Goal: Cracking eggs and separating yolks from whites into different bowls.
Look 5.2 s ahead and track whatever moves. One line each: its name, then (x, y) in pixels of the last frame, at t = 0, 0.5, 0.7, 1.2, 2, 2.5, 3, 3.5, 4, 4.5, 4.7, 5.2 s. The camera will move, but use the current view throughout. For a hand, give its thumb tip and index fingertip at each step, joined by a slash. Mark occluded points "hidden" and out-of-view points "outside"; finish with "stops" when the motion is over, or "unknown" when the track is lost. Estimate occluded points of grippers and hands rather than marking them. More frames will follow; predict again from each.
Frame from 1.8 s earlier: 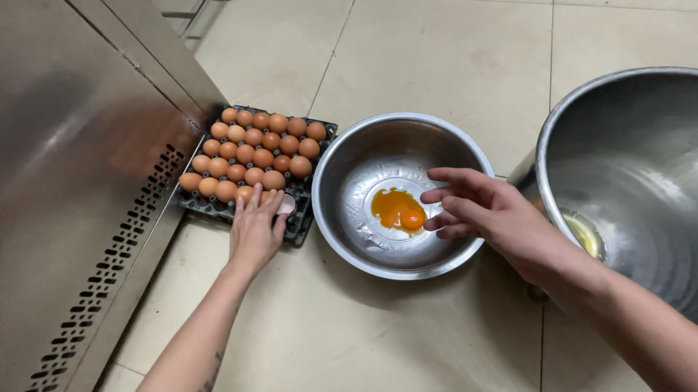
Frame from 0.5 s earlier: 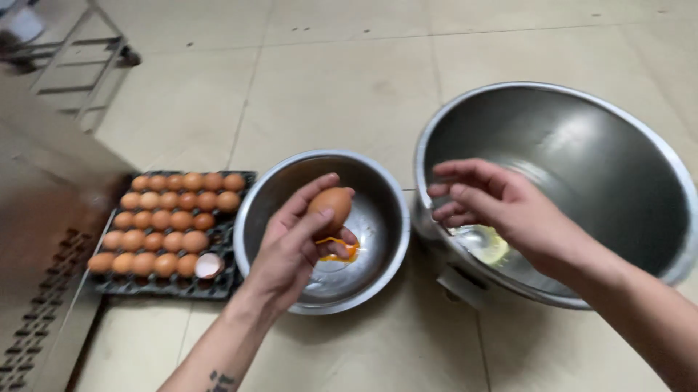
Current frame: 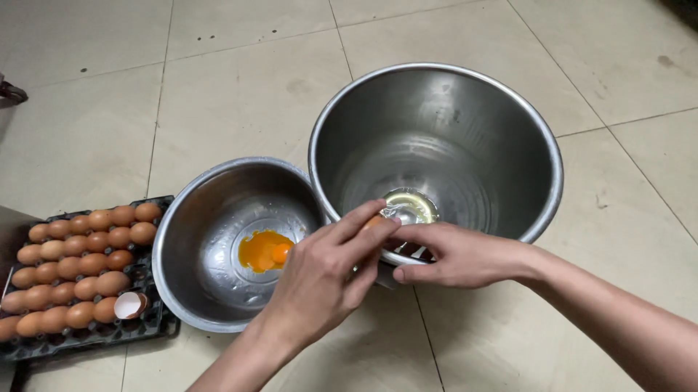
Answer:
brown egg: (373, 225) (377, 228) (377, 227) (378, 228) (371, 219) (396, 195) (405, 195) (404, 191) (406, 189) (407, 186) (397, 180) (375, 165)
left hand: (377, 254)/(391, 217) (380, 259)/(396, 225) (379, 259)/(394, 224) (380, 263)/(398, 226) (377, 257)/(392, 223) (390, 181)/(410, 177) (401, 201)/(401, 170) (405, 204)/(398, 172) (407, 196)/(396, 169) (404, 193)/(389, 169) (397, 187)/(385, 165) (363, 159)/(370, 154)
right hand: (399, 278)/(376, 243) (394, 275)/(373, 246) (394, 275)/(374, 246) (396, 276)/(375, 245) (396, 275)/(375, 241) (407, 208)/(388, 166) (405, 210)/(401, 176) (407, 203)/(408, 173) (414, 199)/(410, 169) (416, 193)/(414, 167) (418, 185)/(416, 155) (428, 187)/(419, 154)

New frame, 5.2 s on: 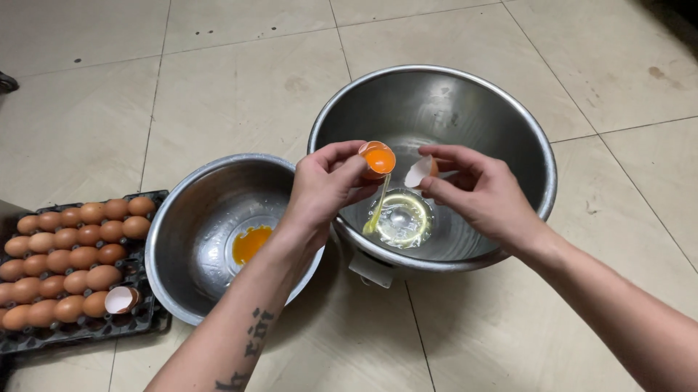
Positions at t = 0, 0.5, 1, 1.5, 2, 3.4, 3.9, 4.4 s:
eggshell half: (421, 172) (409, 175) (417, 168) (435, 160) (408, 176) (416, 194) (414, 202) (431, 182)
left hand: (365, 154)/(372, 149) (395, 178)/(386, 142) (383, 181)/(384, 141) (388, 183)/(388, 143) (387, 188)/(398, 147) (377, 177)/(382, 143) (374, 172)/(371, 141) (372, 170)/(368, 139)
right hand: (427, 183)/(420, 151) (411, 190)/(412, 159) (422, 182)/(419, 147) (423, 179)/(422, 141) (412, 193)/(409, 158) (410, 216)/(394, 154) (410, 224)/(388, 174) (421, 201)/(408, 150)

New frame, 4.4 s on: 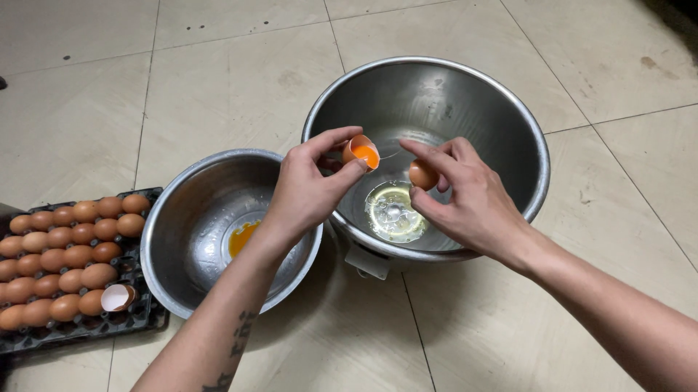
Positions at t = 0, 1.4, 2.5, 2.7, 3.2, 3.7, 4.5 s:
brown egg: (361, 154) (217, 187) (71, 247) (107, 282) (102, 279) (107, 286) (107, 286)
brown egg: (130, 224) (130, 224) (130, 224) (130, 224) (130, 224) (121, 198) (228, 194)
eggshell half: (423, 174) (402, 172) hidden hidden hidden hidden hidden
left hand: (363, 163)/(359, 132) (226, 190)/(211, 172) (82, 252)/(57, 226) (110, 297)/(103, 275) (93, 291)/(81, 259) (119, 206)/(127, 192) (214, 193)/(235, 162)
right hand: (413, 194)/(399, 143) (409, 186)/(398, 153) (279, 203)/(260, 171) (257, 217)/(242, 192) (226, 206)/(223, 191) (226, 198)/(228, 193) (351, 185)/(339, 176)

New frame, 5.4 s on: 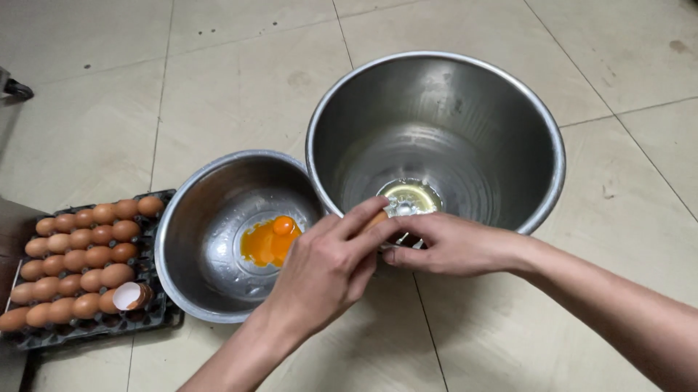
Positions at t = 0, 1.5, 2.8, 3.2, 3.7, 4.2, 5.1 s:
brown egg: (374, 222) (370, 217) (369, 218) (368, 216) (383, 195) (395, 186) (394, 185)
left hand: (375, 255)/(398, 216) (375, 250)/(390, 215) (373, 252)/(389, 218) (372, 250)/(387, 215) (383, 179)/(405, 172) (398, 197)/(395, 162) (401, 195)/(399, 169)
right hand: (389, 259)/(372, 238) (383, 256)/(370, 242) (384, 264)/(371, 239) (386, 266)/(369, 234) (395, 210)/(375, 169) (402, 200)/(397, 167) (404, 197)/(401, 175)

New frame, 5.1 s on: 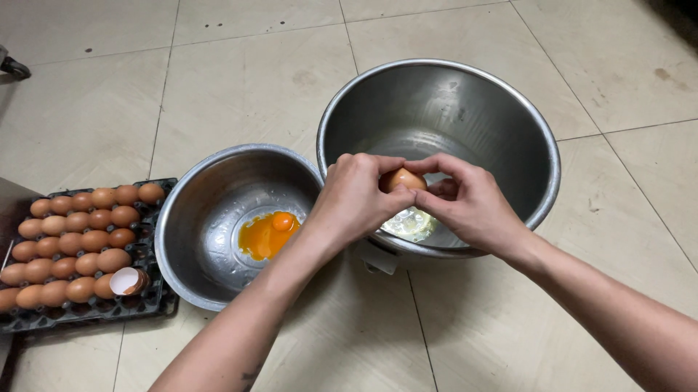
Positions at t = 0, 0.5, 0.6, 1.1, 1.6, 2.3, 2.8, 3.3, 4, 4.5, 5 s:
brown egg: (404, 182) (401, 185) (402, 186) (403, 184) (400, 176) (382, 162) (379, 163) (385, 169) (379, 163) (396, 172) (390, 164)
eggshell half: hidden hidden hidden hidden hidden (436, 157) (431, 160) (411, 174) (418, 167) (433, 157) (414, 177)
left hand: (412, 191)/(411, 166) (407, 186)/(408, 166) (412, 189)/(410, 165) (404, 193)/(399, 167) (403, 181)/(392, 158) (366, 147)/(381, 149) (364, 148)/(381, 150) (386, 155)/(386, 149) (387, 154)/(383, 136) (393, 151)/(402, 152) (403, 158)/(397, 137)
right hand: (413, 194)/(410, 173) (411, 194)/(406, 175) (411, 194)/(404, 177) (407, 194)/(403, 175) (411, 179)/(408, 161) (455, 147)/(441, 130) (447, 156)/(430, 139) (417, 183)/(406, 155) (433, 174)/(416, 144) (434, 167)/(417, 142) (421, 183)/(406, 157)

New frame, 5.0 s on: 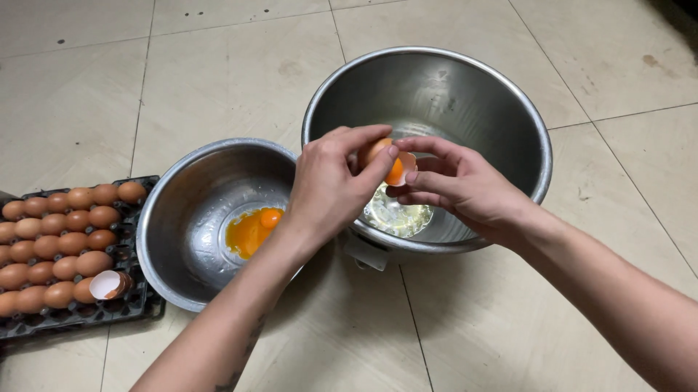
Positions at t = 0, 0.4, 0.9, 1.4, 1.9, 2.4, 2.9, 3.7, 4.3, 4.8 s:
brown egg: (378, 156) (364, 150) (388, 167) (377, 156) (369, 154) (379, 163) (372, 157) (370, 150) (366, 149) (229, 160)
eggshell half: (404, 169) (408, 164) (415, 155) (402, 167) (404, 164) (427, 146) (406, 188) (406, 198) (408, 190) (407, 160)
left hand: (391, 149)/(385, 128) (378, 144)/(368, 124) (383, 148)/(390, 148) (389, 150)/(381, 131) (382, 150)/(373, 134) (376, 147)/(380, 143) (372, 134)/(372, 133) (366, 134)/(370, 134) (361, 134)/(361, 128) (220, 144)/(224, 137)
right hand: (410, 174)/(395, 148) (419, 169)/(401, 143) (419, 159)/(400, 139) (406, 176)/(392, 148) (414, 170)/(397, 141) (421, 151)/(406, 119) (393, 202)/(386, 140) (398, 212)/(379, 142) (401, 214)/(379, 147) (417, 164)/(403, 139)

